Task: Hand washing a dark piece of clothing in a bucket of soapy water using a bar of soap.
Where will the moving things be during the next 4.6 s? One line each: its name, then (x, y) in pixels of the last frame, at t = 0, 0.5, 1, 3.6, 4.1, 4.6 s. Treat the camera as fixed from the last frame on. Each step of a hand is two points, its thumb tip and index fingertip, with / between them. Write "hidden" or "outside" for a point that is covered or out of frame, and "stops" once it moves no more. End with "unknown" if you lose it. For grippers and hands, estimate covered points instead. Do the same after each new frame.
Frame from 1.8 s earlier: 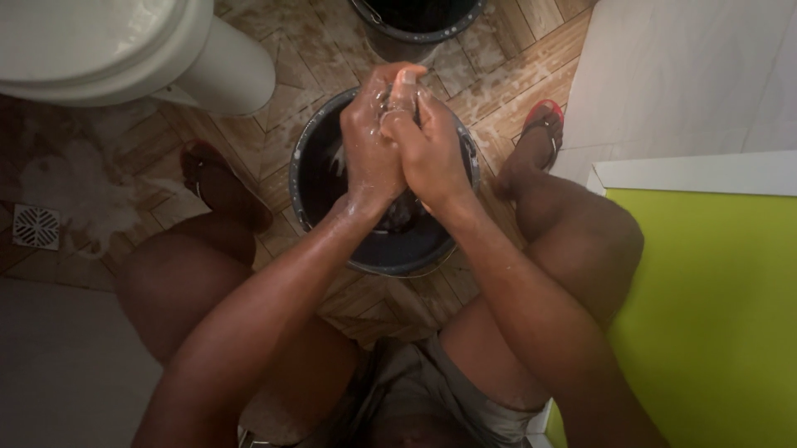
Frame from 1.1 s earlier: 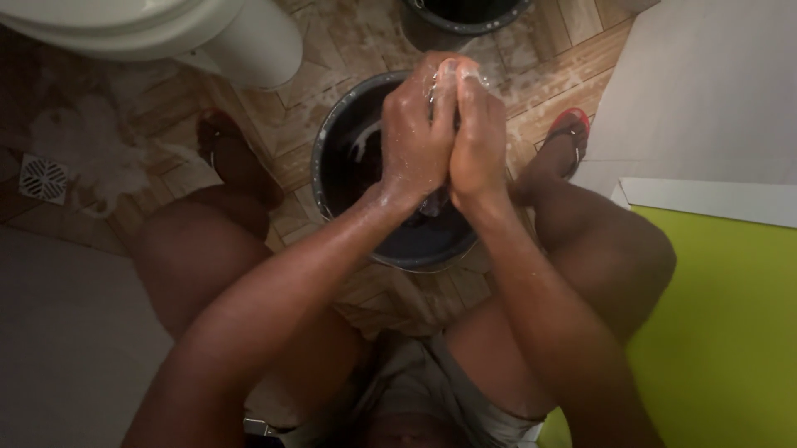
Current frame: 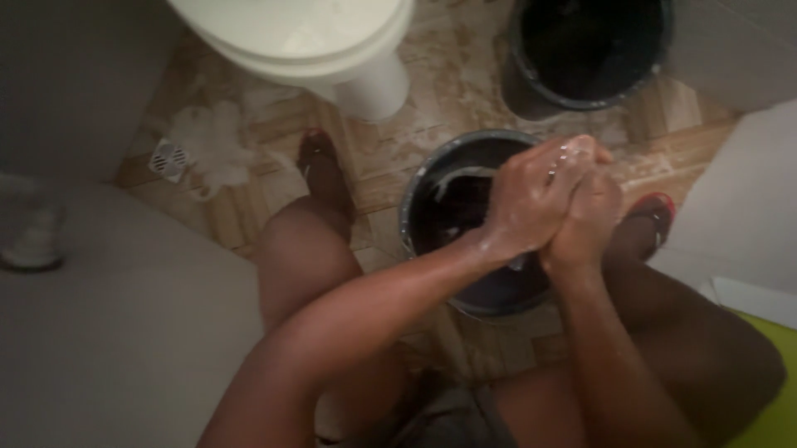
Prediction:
left hand: (582, 151)/(596, 158) (562, 154)/(577, 152) (580, 170)/(576, 146) (592, 158)/(592, 143) (558, 172)/(566, 167) (554, 176)/(567, 169)
right hand: (583, 162)/(556, 163) (544, 179)/(558, 174) (549, 171)/(554, 179) unknown

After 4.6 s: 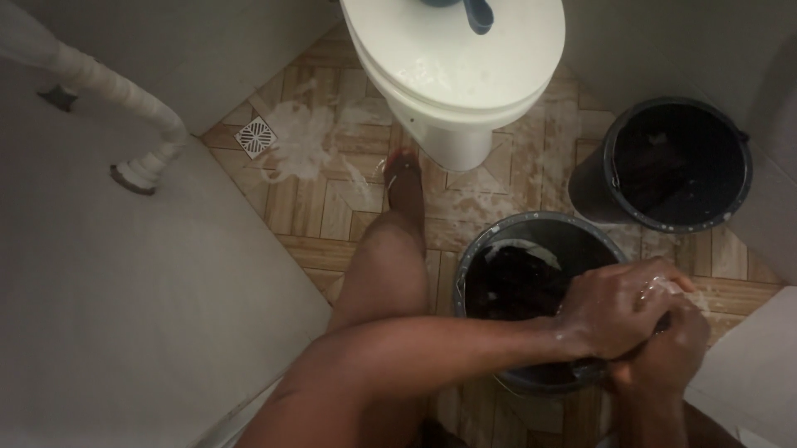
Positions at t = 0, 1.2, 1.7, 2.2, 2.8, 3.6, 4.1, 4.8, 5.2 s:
dark wet garment: (589, 368) (578, 369) (586, 372) (576, 373) (592, 376) (618, 380) (634, 382) (645, 337) (633, 326)
left hand: (672, 295)/(682, 293) (637, 282)/(649, 278) (659, 300)/(663, 292) (639, 286)/(646, 282) (663, 299)/(664, 297) (698, 295)/(708, 300) (726, 321)/(742, 313) (707, 275)/(689, 295) (675, 267)/(668, 289)
right hand: (612, 313)/(637, 304) (629, 296)/(626, 296) (642, 293)/(642, 283) (642, 293)/(620, 281) (641, 303)/(635, 294) (678, 309)/(643, 298) (673, 310)/(649, 301) (607, 341)/(651, 267) (594, 348)/(636, 265)

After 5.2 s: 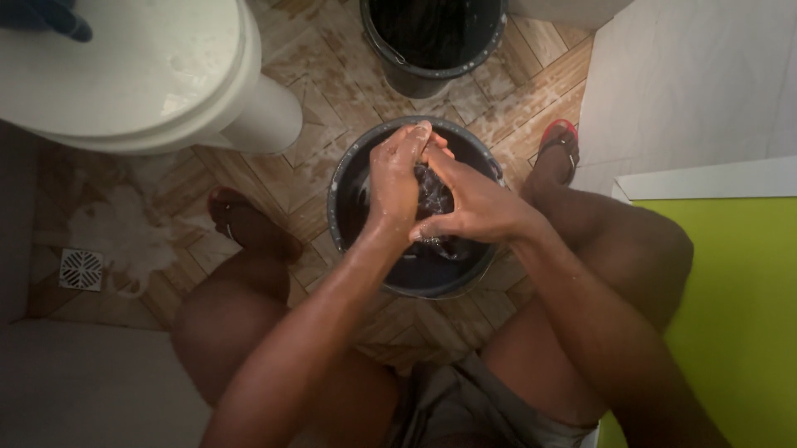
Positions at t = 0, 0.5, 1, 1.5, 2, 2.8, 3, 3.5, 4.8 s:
dark wet garment: (432, 197) (427, 178) (466, 240) (447, 211) (483, 125) (406, 178) (402, 194) (393, 213) (411, 229)
left hand: (421, 125)/(437, 144) (403, 138)/(426, 146) (443, 154)/(454, 129) (408, 130)/(450, 138) (458, 151)/(457, 125) (401, 174)/(385, 172) (385, 215)/(364, 207) (390, 222)/(385, 229) (440, 192)/(443, 155)
right hand: (414, 241)/(401, 145) (403, 193)/(406, 154) (448, 149)/(438, 152) (427, 154)/(410, 158) (492, 89)/(480, 86) (416, 163)/(424, 171) (408, 200)/(432, 185) (397, 227)/(402, 232) (410, 209)/(403, 198)

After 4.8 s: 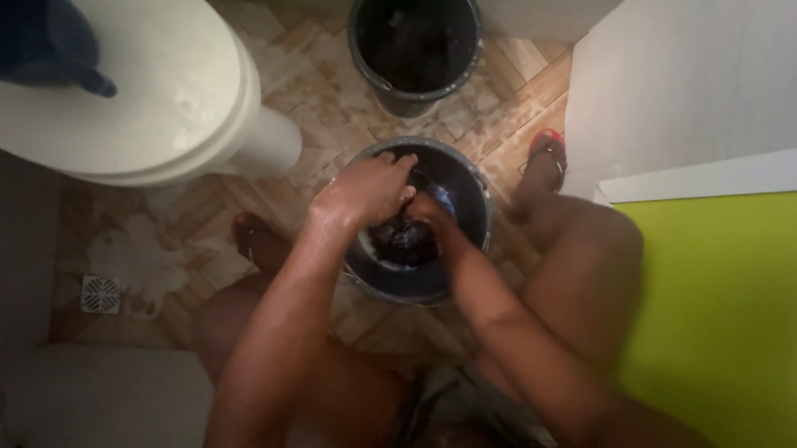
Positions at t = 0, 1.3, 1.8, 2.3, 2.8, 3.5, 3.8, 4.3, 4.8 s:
dark wet garment: (402, 236) (437, 238) stops
pale bar of soap: hidden (474, 149) (455, 151) (452, 154) (453, 156) (452, 157) (451, 158) (451, 158) (491, 136)
left hand: (413, 197)/(413, 161) (452, 162)/(439, 121) (456, 173)/(436, 118) (451, 175)/(437, 120) (455, 179)/(440, 123) (447, 181)/(437, 126) (445, 183)/(437, 124) (447, 184)/(437, 127) (387, 159)/(400, 169)
right hand: (401, 217)/(393, 207) (479, 88)/(462, 136) (457, 95)/(447, 126) (452, 100)/(449, 129) (452, 103)/(449, 136) (451, 104)/(448, 138) (450, 105)/(445, 140) (452, 105)/(446, 142) (474, 98)/(484, 82)

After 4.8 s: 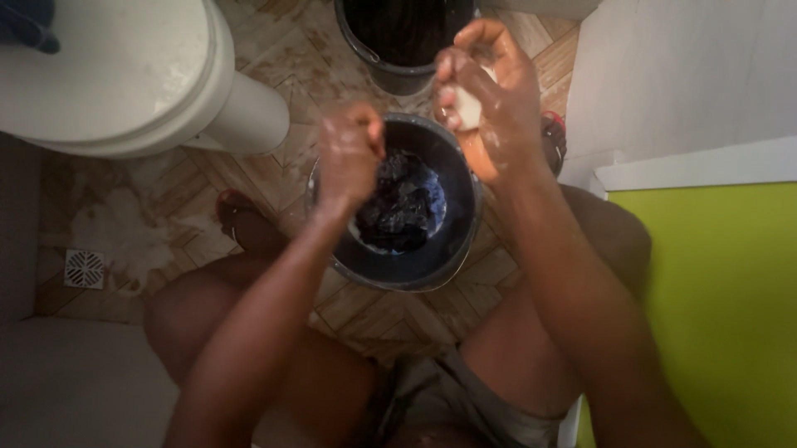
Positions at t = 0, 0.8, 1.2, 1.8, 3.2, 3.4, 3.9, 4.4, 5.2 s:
dark wet garment: (398, 203) (407, 200) (385, 174) (373, 192) (374, 167) (370, 162) (358, 169) (382, 158) (365, 142)
pale bar of soap: (471, 102) (428, 123) hidden hidden hidden hidden hidden hidden hidden
left hand: (364, 129)/(378, 140) (393, 158)/(371, 182) (404, 192)/(405, 183) (381, 159)/(382, 172) (389, 171)/(396, 175) (373, 167)/(387, 168) (369, 154)/(384, 163) (377, 148)/(384, 159) (362, 140)/(364, 149)
right hand: (452, 56)/(464, 38) (412, 117)/(425, 128) (387, 166)/(406, 103) (393, 154)/(392, 174) (397, 150)/(403, 150) (361, 171)/(369, 173) (355, 167)/(368, 189) (370, 176)/(379, 191) (357, 160)/(363, 169)

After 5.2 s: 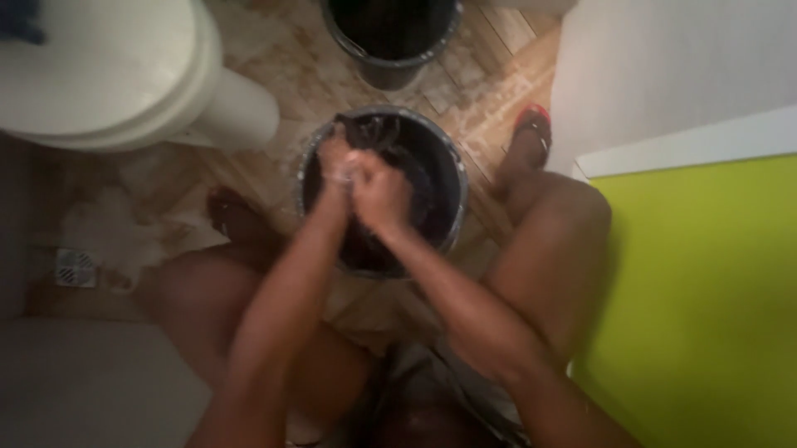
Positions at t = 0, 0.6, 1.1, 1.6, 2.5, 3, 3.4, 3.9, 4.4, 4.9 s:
dark wet garment: (367, 134) (371, 137) (376, 172) (388, 143) (385, 231) hidden hidden hidden (404, 181) (401, 177)
left hand: (358, 136)/(359, 145) (378, 166)/(377, 168) (359, 150)/(376, 166) (364, 109)/(386, 120) (397, 126)/(405, 160) (392, 122)/(403, 164) (393, 121)/(401, 164) (382, 118)/(394, 146) (401, 126)/(408, 126) (392, 128)/(403, 130)
right hand: (358, 154)/(364, 164) (369, 150)/(371, 158) (363, 165)/(376, 163) (388, 128)/(394, 121) (368, 202)/(361, 124) (366, 193)/(362, 125) (361, 189)/(358, 123) (365, 177)/(369, 115) (377, 207)/(370, 113) (373, 204)/(370, 120)

